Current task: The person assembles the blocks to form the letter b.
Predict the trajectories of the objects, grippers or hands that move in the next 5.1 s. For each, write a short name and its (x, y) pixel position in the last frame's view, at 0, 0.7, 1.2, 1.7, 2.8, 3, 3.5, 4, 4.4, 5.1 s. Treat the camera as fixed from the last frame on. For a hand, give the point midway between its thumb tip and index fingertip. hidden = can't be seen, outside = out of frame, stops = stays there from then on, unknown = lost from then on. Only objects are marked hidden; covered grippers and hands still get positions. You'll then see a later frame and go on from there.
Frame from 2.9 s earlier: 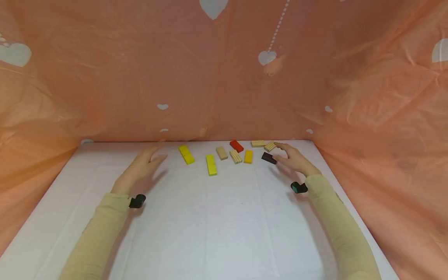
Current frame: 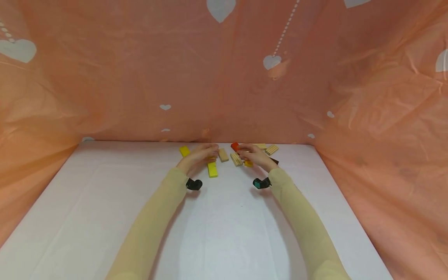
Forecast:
plain wooden block: (223, 155) (223, 155) (224, 154) (225, 155) (224, 157) (224, 157) (224, 157) (224, 154) (224, 155) (220, 173)
left hand: (215, 148) (219, 149) (221, 151) (222, 153) (222, 156) (223, 157) (222, 155) (221, 149) (222, 150) (216, 168)
right hand: (235, 150) (234, 156) (233, 157) (233, 158) (233, 161) stops

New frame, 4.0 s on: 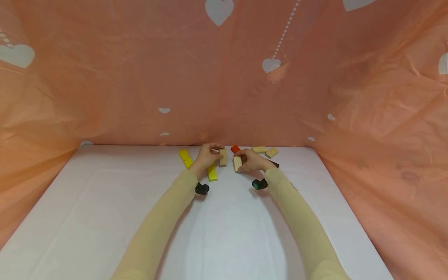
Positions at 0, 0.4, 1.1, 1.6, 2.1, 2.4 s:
plain wooden block: (223, 157) (224, 159) (219, 177) (214, 195) (209, 208) (211, 215)
striped wooden block: (238, 163) (238, 164) (239, 164) (239, 165) (237, 166) (233, 173)
left hand: (221, 152) (222, 153) (216, 172) (210, 190) (205, 203) (208, 210)

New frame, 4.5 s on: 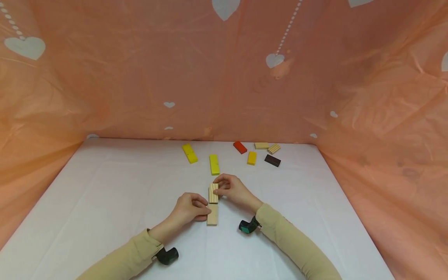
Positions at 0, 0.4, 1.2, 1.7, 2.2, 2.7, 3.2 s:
right hand: (211, 188) (210, 190) (211, 193) (211, 194) (213, 184) (219, 162) (216, 158)

